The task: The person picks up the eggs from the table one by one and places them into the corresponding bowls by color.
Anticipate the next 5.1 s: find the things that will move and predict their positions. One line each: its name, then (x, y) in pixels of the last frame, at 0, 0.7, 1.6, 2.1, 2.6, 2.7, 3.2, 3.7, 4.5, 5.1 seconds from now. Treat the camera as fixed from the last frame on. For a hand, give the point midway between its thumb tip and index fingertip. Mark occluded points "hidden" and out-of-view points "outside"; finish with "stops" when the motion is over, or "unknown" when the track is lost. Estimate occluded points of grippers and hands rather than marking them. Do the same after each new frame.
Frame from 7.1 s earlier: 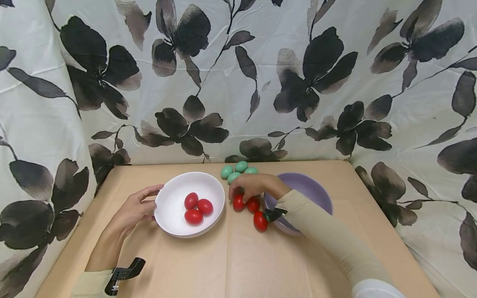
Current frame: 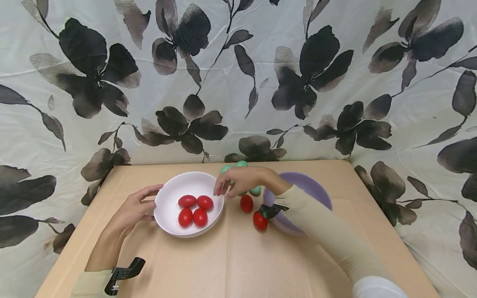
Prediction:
red plastic egg: (247, 204) (247, 204) (247, 204) (241, 212) (239, 212) (238, 213) (239, 210) (237, 210) (236, 208) (236, 202)
left hand: (157, 196) (157, 202) stops
right hand: (219, 198) (232, 204) (241, 205) (237, 211) (235, 214) (235, 215) (236, 213) (234, 213) (232, 212) (232, 204)

